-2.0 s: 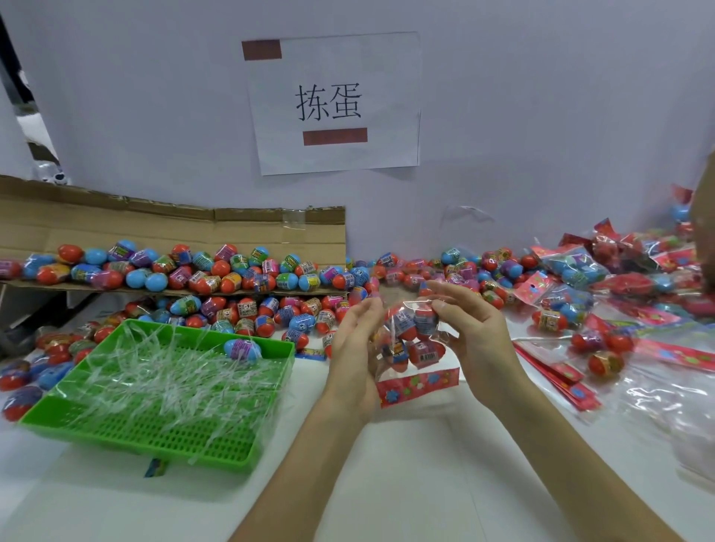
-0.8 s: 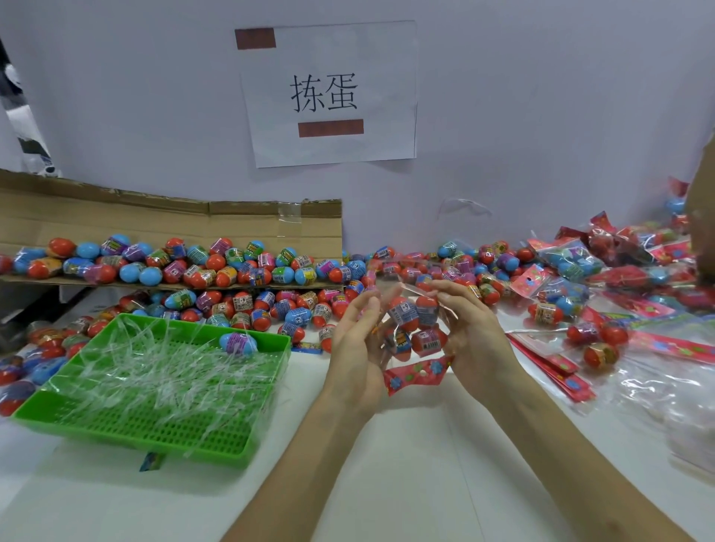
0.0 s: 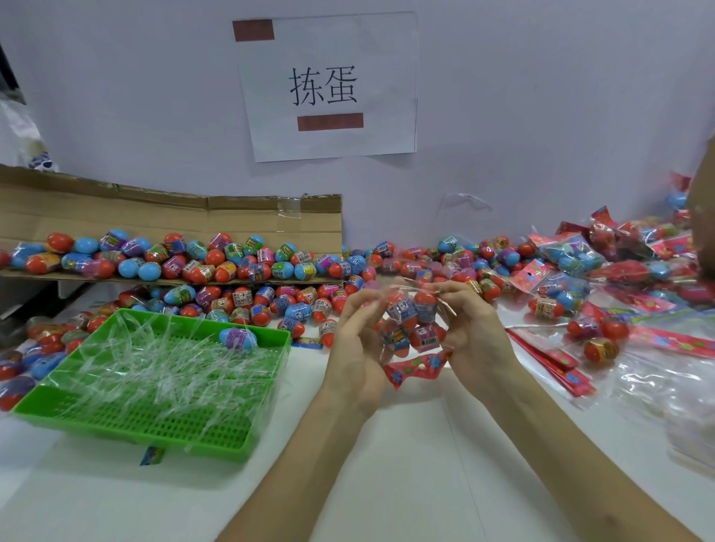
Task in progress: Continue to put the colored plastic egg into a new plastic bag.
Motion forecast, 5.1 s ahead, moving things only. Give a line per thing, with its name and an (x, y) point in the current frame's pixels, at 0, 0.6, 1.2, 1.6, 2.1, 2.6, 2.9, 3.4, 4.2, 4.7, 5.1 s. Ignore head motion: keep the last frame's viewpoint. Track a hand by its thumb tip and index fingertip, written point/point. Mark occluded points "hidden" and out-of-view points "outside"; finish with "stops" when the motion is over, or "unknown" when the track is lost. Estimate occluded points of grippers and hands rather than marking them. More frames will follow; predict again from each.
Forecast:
clear bag of red and blue eggs with red header: (410, 330) (421, 337) (428, 340) (435, 340) (435, 339) (425, 330) (420, 323) (397, 314) (403, 309) (398, 314) (393, 315)
left hand: (383, 298)/(386, 290) (396, 308)/(394, 311) (389, 304)/(388, 304) (388, 294)/(403, 300) (422, 322)/(407, 300) (403, 317)/(393, 286) (393, 311)/(383, 281) (388, 325)/(374, 279) (398, 296)/(391, 282) (395, 296)/(387, 285) (387, 299)/(381, 288)
right hand: (438, 299)/(428, 288) (447, 296)/(458, 298) (443, 296)/(458, 312) (451, 299)/(464, 311) (451, 283)/(448, 306) (436, 303)/(424, 285) (437, 315)/(425, 269) (418, 290)/(413, 299) (430, 283)/(427, 284) (433, 291)/(432, 295) (426, 291)/(433, 291)

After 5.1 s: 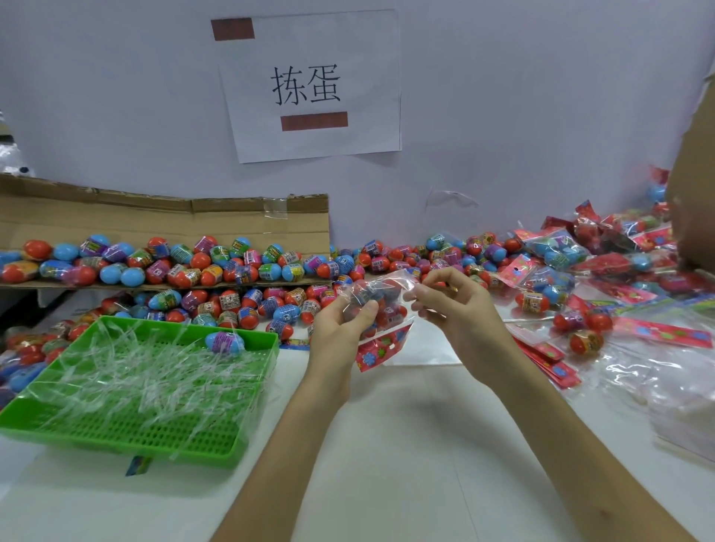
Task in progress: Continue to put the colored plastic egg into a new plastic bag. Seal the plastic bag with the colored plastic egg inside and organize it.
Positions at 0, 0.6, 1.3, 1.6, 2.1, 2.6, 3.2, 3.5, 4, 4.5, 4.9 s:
clear bag of red and blue eggs with red header: (381, 314) (386, 313) (398, 323) (406, 321) (408, 322) (406, 321) (471, 214) hidden hidden hidden hidden
left hand: (374, 298)/(369, 287) (379, 302)/(379, 289) (387, 308)/(398, 299) (386, 305)/(400, 299) (391, 302)/(406, 294) (384, 296)/(397, 294) (361, 321)/(370, 312) (370, 327)/(383, 318) (383, 341)/(396, 333) (387, 337)/(399, 329) (393, 336)/(391, 320)
right hand: (413, 290)/(420, 289) (418, 294)/(431, 283) (417, 300)/(430, 301) (423, 299)/(422, 304) (445, 267)/(428, 278) (423, 292)/(420, 292) (510, 203)/(500, 200) (525, 214)/(532, 201) (448, 305)/(452, 285) (447, 315)/(455, 311) (448, 301)/(445, 298)

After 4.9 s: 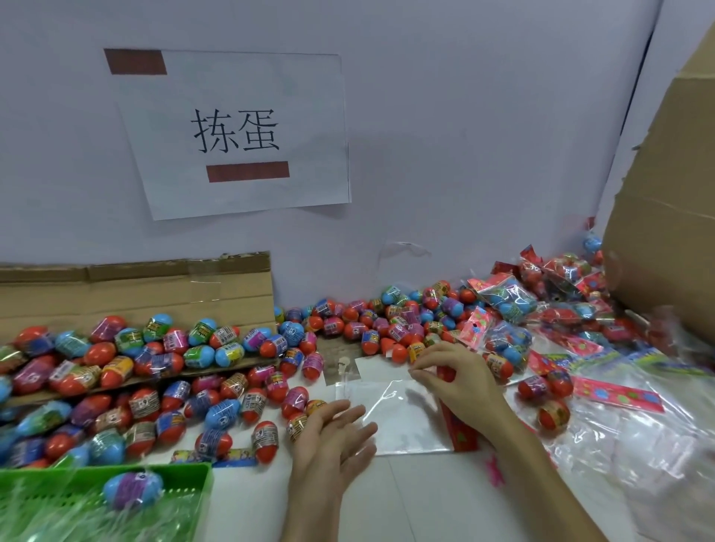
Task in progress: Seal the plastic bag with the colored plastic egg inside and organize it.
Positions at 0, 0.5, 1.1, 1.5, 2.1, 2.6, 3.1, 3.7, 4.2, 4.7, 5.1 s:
clear plastic bag with red header: (404, 416) (411, 394) (405, 407) (365, 398) (323, 383) (339, 362) (257, 399) (261, 414) (276, 402) stops
red egg with gold label: (417, 353) (417, 353) (417, 353) (430, 359) (364, 399) (408, 361) (390, 364) (340, 399) (318, 412) (315, 411) (294, 414)
left hand: (356, 429)/(353, 408) (371, 410)/(340, 390) (351, 424)/(357, 419) (349, 420)/(345, 427) (340, 404)/(336, 418) (340, 405)/(326, 399) (300, 401)/(305, 383) (286, 395)/(302, 383) (301, 405)/(307, 377) (319, 406)/(324, 385) (317, 408)/(326, 391)
right hand: (412, 374)/(409, 371) (431, 351)/(424, 350) (434, 339)/(422, 326) (424, 359)/(411, 351) (354, 376)/(347, 396) (368, 379)/(389, 364) (360, 372)/(365, 369) (329, 412)/(350, 389) (326, 417)/(327, 401) (327, 415)/(331, 400) (338, 413)/(313, 405)

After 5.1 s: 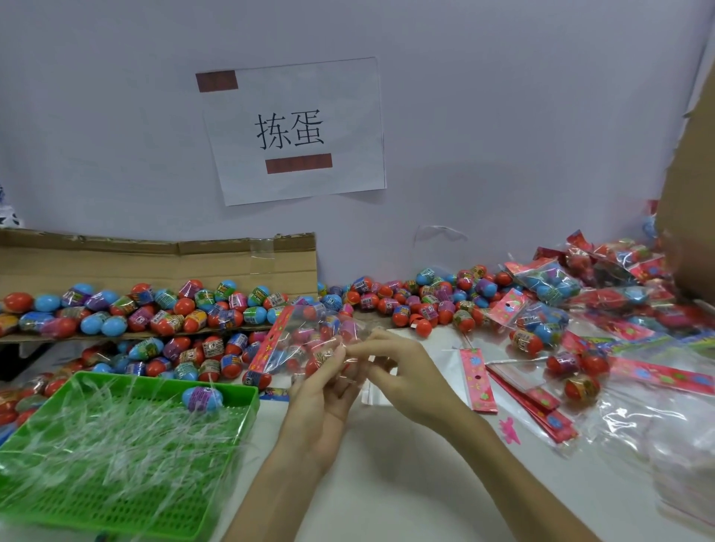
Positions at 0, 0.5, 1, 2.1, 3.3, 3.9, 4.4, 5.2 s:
clear plastic bag with red header: (307, 345) (322, 337) (325, 340) (318, 342) (313, 335) (308, 333) (302, 345) (322, 349)
red egg with gold label: (324, 356) (335, 362) (328, 359) (326, 358) (309, 352) (321, 356) (311, 364) (333, 369)
red egg with olive-green label: hidden hidden hidden (435, 280) (373, 341) (358, 349) (340, 351) (351, 354)
left hand: (342, 350)/(353, 344) (369, 366)/(369, 349) (359, 354)/(367, 347) (357, 351)/(360, 347) (333, 341)/(355, 335) (351, 358)/(351, 347) (349, 358)/(352, 349) (373, 370)/(382, 355)
right hand: (362, 361)/(340, 350) (446, 320)/(436, 286) (427, 324)/(428, 296) (435, 286)/(430, 275) (382, 353)/(378, 333) (367, 361)/(365, 343) (359, 361)/(355, 349) (363, 348)/(388, 353)

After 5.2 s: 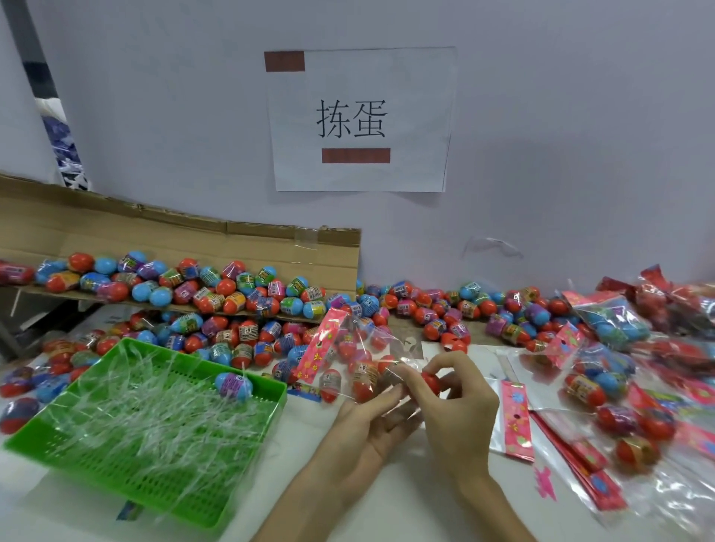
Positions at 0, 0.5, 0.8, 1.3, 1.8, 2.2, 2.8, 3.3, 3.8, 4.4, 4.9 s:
clear plastic bag with red header: (355, 358) (334, 358) (337, 358) (338, 358) (324, 355) (332, 349) (344, 360) (346, 371) (359, 366) (385, 352) (393, 366)
red egg with gold label: (364, 381) (337, 377) (336, 375) (331, 371) (320, 362) (329, 361) (330, 381) (332, 382) (335, 383) (373, 347) (376, 354)
red egg with olive-green label: (384, 368) (362, 358) (356, 350) (353, 349) (341, 343) (350, 341) (333, 359) (344, 356) (355, 347) (401, 335) (405, 347)
red egg with pink label: (428, 383) (382, 367) (366, 371) (354, 371) (342, 368) (352, 367) (358, 377) (358, 378) (362, 374) (377, 369) (378, 374)
red egg with green and white label: hidden hidden hidden (412, 421) (391, 427) (407, 365) (379, 361) (375, 365) (383, 362) (402, 369) (407, 377)
left hand: (406, 390)/(416, 375) (382, 376)/(397, 370) (380, 376)/(394, 371) (380, 374)/(388, 363) (370, 368)/(371, 354) (380, 368)/(380, 352) (396, 382)/(400, 366) (390, 382)/(397, 368) (392, 388)/(417, 378) (398, 370)/(405, 378) (401, 374)/(397, 378)
right hand: (399, 367)/(425, 377) (383, 379)/(389, 359) (384, 377)/(377, 370) (425, 395)/(404, 377) (384, 432)/(383, 416) (406, 374)/(408, 349) (403, 377)/(391, 368) (400, 407)/(369, 362) (450, 381)/(429, 378) (410, 367)/(412, 372) (397, 377)/(400, 370)

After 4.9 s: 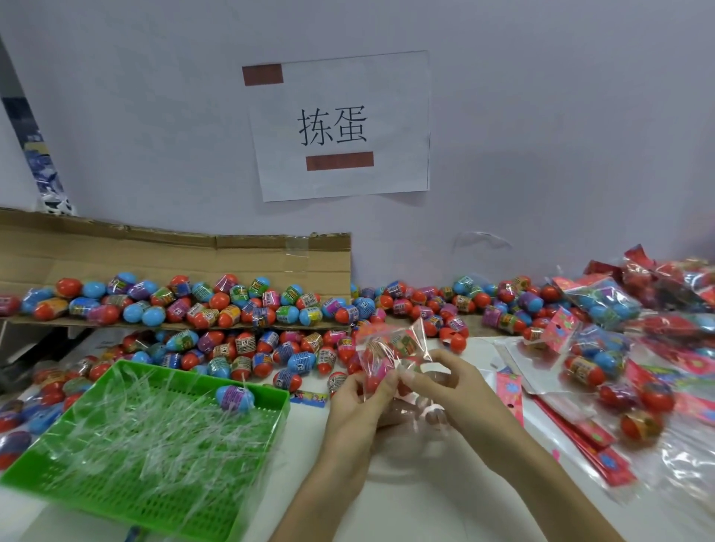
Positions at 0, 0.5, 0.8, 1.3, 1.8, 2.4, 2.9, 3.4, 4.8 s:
clear plastic bag with red header: (394, 363) (399, 361) (397, 356) (397, 357) (393, 349) (442, 372) (389, 344) (392, 364) (433, 453)
red egg with gold label: (377, 353) (380, 343) (379, 339) (378, 339) (378, 335) (425, 357) (378, 337) hidden (416, 442)
red egg with olive-green label: (404, 343) (409, 335) (409, 332) (407, 334) (407, 330) (459, 366) (404, 335) hidden (445, 472)
red egg with pink label: (380, 372) (387, 363) (385, 361) (385, 361) (385, 360) (426, 383) (377, 358) (383, 360) (464, 454)
red egg with green and white label: (409, 372) (419, 355) (419, 353) (419, 354) (419, 350) (461, 395) (408, 356) (406, 352) (441, 422)
left hand: (403, 369)/(399, 376) (399, 360)/(425, 374) (401, 363)/(412, 401) (400, 366)/(416, 404) (403, 366)/(419, 399) (442, 397)/(446, 437) (395, 366)/(405, 390) (388, 357)/(389, 398) (434, 402)/(435, 372)
right hand: (399, 372)/(401, 367) (402, 367)/(409, 334) (407, 368)/(417, 326) (406, 371)/(422, 321) (406, 357)/(419, 327) (459, 332)/(449, 329) (446, 345)/(445, 328) (419, 363)/(421, 355) (440, 364)/(440, 368)

